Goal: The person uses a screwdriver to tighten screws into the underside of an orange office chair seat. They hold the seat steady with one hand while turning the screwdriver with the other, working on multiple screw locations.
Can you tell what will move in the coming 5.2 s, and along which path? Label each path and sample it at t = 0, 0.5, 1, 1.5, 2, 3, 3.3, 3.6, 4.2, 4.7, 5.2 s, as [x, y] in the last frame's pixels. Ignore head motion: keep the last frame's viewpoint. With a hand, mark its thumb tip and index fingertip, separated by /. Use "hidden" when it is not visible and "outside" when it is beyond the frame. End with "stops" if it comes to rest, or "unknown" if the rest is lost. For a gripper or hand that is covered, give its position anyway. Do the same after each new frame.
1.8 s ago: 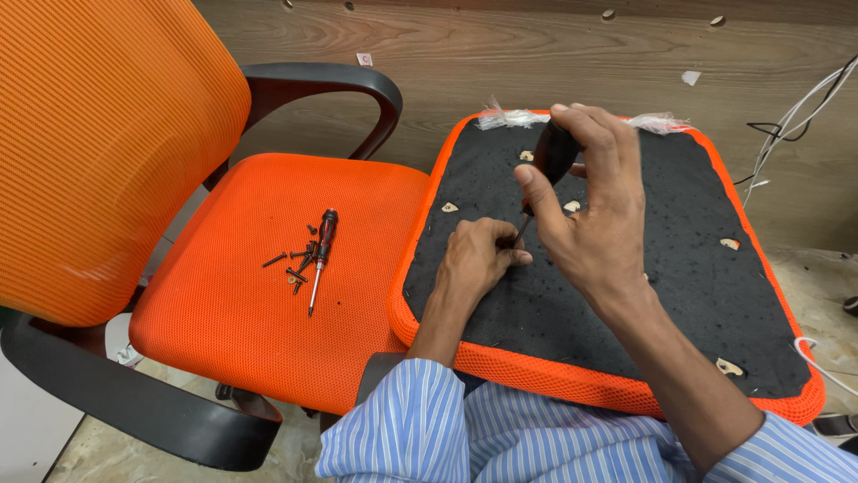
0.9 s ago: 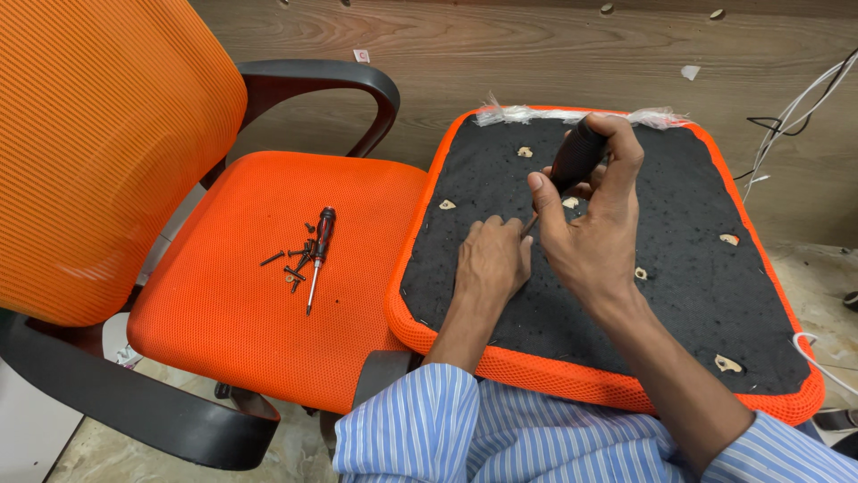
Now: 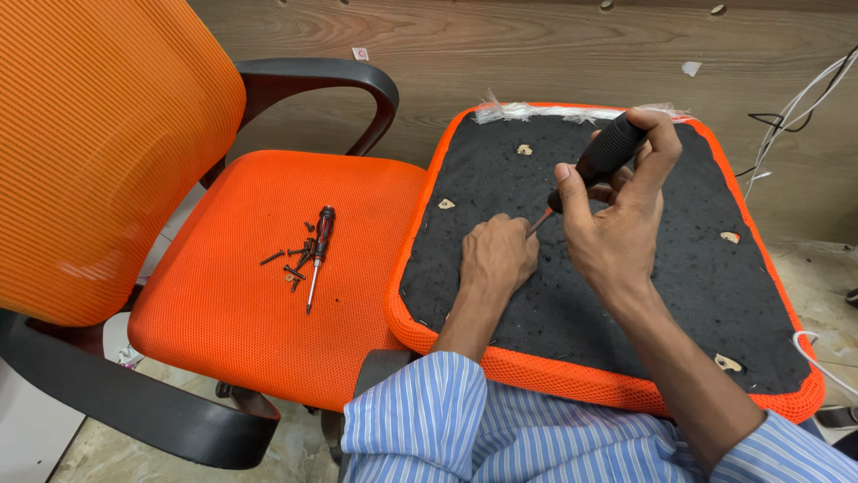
large black-handled screwdriver: [589, 169] [591, 171] [589, 174] [598, 180] [614, 196] [635, 189] [614, 195] [604, 189] [592, 189] [597, 185] [599, 185]
left hand: [533, 236]/[521, 241] [535, 239]/[523, 238] [537, 243]/[490, 207] [528, 237]/[490, 200] [539, 265]/[493, 224] [541, 277]/[544, 260] [544, 280]/[545, 263] [541, 281]/[545, 262] [539, 274]/[546, 261] [542, 277]/[543, 257] [546, 279]/[532, 267]
right hand: [562, 169]/[631, 123] [561, 170]/[625, 120] [564, 173]/[640, 127] [575, 178]/[655, 135] [601, 181]/[679, 141] [607, 192]/[731, 156] [577, 207]/[693, 167] [559, 203]/[663, 153] [537, 198]/[633, 154] [563, 193]/[651, 138] [559, 206]/[593, 164]

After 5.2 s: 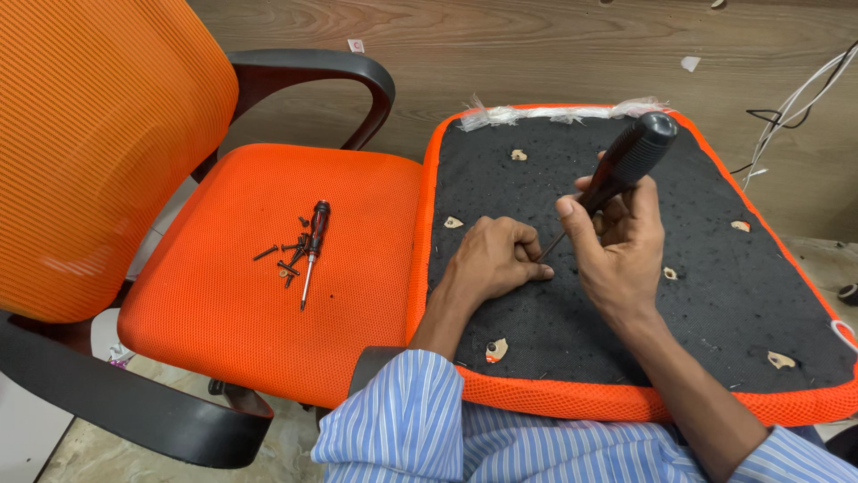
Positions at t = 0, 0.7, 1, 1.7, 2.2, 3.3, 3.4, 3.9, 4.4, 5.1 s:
large black-handled screwdriver: [606, 182] [600, 184] [578, 190] [577, 186] [581, 187] [572, 188] [573, 190] [578, 179] [579, 181] [595, 179]
right hand: [565, 204]/[600, 161] [566, 219]/[579, 172] [544, 233]/[558, 197] [556, 226]/[567, 187] [548, 230]/[567, 193] [548, 232]/[568, 194] [548, 232]/[568, 195] [554, 225]/[572, 186] [557, 225]/[570, 188] [569, 218]/[580, 173]

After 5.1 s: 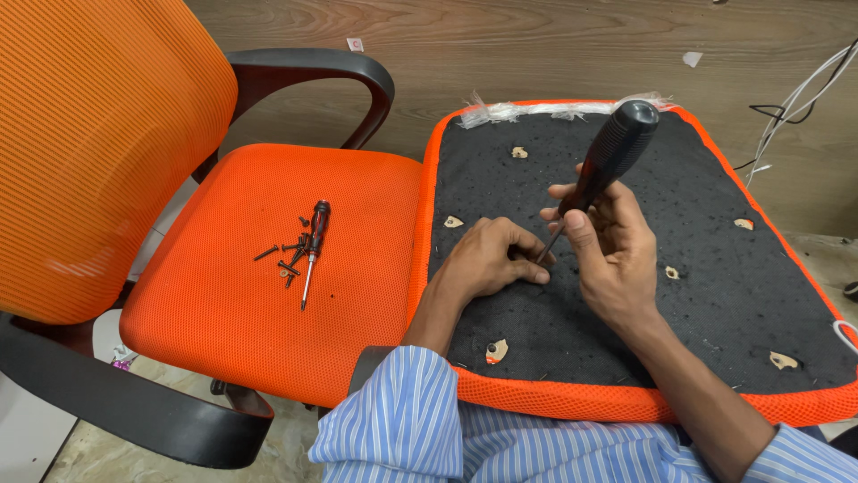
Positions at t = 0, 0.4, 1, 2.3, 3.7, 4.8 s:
right hand: [569, 217]/[579, 171] [551, 227]/[569, 184] [556, 225]/[565, 186] [570, 220]/[579, 174] [567, 219]/[587, 163] [576, 217]/[587, 167]

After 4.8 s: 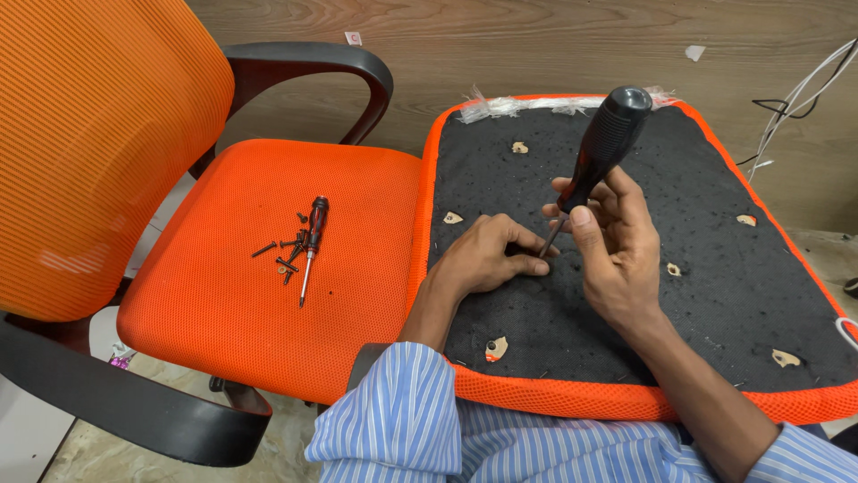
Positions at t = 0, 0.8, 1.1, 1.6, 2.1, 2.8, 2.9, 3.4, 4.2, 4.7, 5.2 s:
large black-handled screwdriver: [591, 169] [591, 173] [594, 171] [599, 175] [599, 183] [603, 171] stops
left hand: [549, 270]/[554, 253] [549, 275]/[542, 259] [546, 270]/[552, 256] [547, 282]/[540, 267] [547, 280]/[539, 265] [548, 267]/[556, 254] [545, 269]/[547, 255] [549, 276]/[554, 257] [561, 284]/[533, 269] [542, 273]/[550, 258] [543, 283]/[541, 265]
right hand: [578, 212]/[589, 161] [579, 213]/[590, 165] [579, 213]/[589, 163] [563, 214]/[590, 163] [560, 222]/[583, 172] [583, 211]/[594, 158] [580, 212]/[590, 161] [560, 221]/[591, 163] [564, 220]/[584, 169] [563, 221]/[585, 171] [573, 215]/[608, 162]

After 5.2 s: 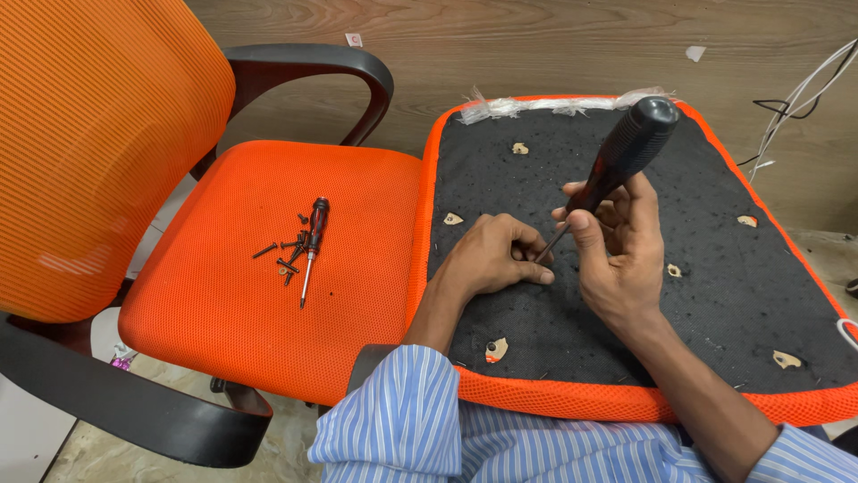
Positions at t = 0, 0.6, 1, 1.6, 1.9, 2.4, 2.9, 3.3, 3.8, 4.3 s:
large black-handled screwdriver: [606, 174] [587, 189] [594, 175] [579, 189] [583, 189] [603, 176] [591, 182] [592, 171] [589, 174] [598, 175]
left hand: [544, 284]/[541, 265] [552, 280]/[545, 262] [542, 277]/[544, 263] [542, 270]/[546, 257] stops
right hand: [573, 215]/[608, 161] [554, 230]/[589, 171] [572, 217]/[584, 170] [547, 233]/[578, 197] [546, 234]/[580, 199] [574, 220]/[584, 171] [557, 224]/[578, 187] [580, 215]/[597, 161] [568, 221]/[592, 174] [562, 221]/[594, 169]

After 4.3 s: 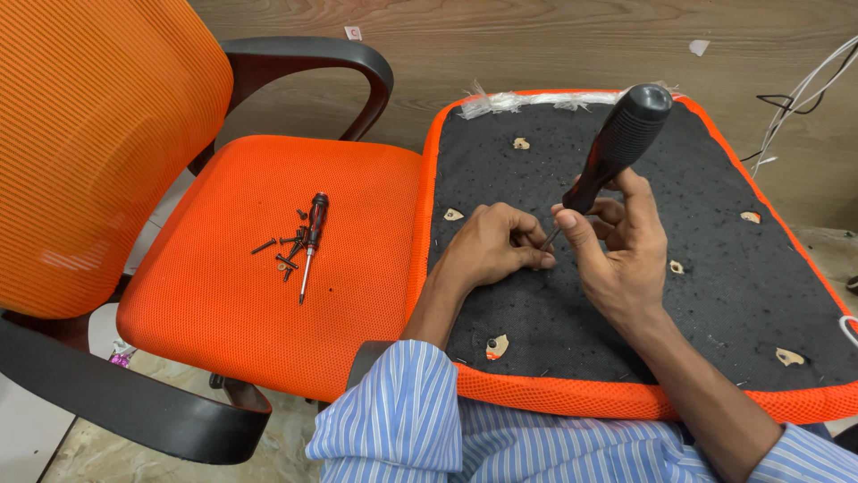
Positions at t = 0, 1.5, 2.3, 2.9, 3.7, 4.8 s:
left hand: [548, 264]/[546, 252] [549, 268]/[547, 256] [558, 266]/[565, 252] [546, 270]/[555, 250] [551, 279]/[542, 257] [549, 267]/[549, 253]
right hand: [564, 216]/[596, 163] [562, 216]/[589, 173] [573, 215]/[591, 164] [570, 214]/[598, 167] [587, 206]/[598, 156] [577, 207]/[606, 151]

